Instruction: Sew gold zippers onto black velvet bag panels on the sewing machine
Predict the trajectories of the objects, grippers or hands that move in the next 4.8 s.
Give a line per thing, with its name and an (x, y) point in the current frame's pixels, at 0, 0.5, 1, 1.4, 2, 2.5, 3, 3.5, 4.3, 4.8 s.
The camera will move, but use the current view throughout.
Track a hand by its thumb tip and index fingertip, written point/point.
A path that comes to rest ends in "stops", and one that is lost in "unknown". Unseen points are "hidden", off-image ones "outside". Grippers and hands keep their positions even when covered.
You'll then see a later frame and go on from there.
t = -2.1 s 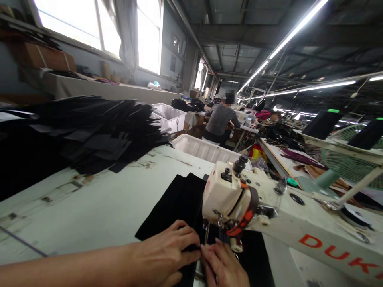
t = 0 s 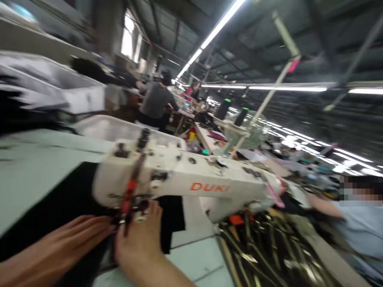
black velvet bag panel with gold zipper: (81, 211) (92, 209) (101, 207) (95, 211) (94, 212) (83, 209) (90, 214) (90, 212) (90, 212) (94, 211)
small metal thread snips: hidden hidden hidden hidden hidden (257, 209) (192, 216) (132, 223) (126, 228) hidden

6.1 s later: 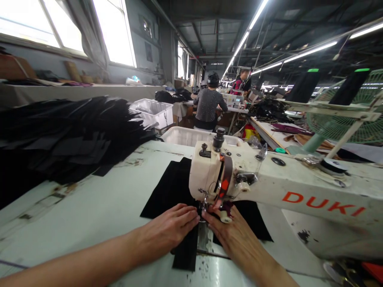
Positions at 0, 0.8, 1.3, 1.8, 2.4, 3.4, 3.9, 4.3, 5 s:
black velvet bag panel with gold zipper: (181, 198) (181, 199) (181, 198) (181, 195) (179, 196) outside hidden outside hidden
left hand: (191, 228)/(202, 220) (193, 228)/(203, 222) (194, 228)/(204, 219) (190, 228)/(203, 217) (186, 213)/(194, 209) outside/(118, 270) unknown
right hand: (212, 222)/(201, 214) (219, 224)/(202, 217) (217, 220)/(201, 212) (212, 217)/(201, 214) (215, 219)/(210, 217) (168, 221)/(177, 198) (102, 279)/(112, 253) outside outside

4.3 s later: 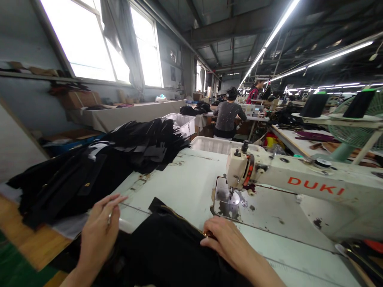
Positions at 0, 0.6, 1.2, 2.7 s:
black velvet bag panel with gold zipper: (171, 251) outside outside outside
left hand: (133, 204)/(137, 193) (199, 264)/(196, 273) (181, 272)/(176, 279) outside
right hand: (202, 243)/(206, 242) (210, 259)/(208, 272) (231, 259)/(224, 233) outside

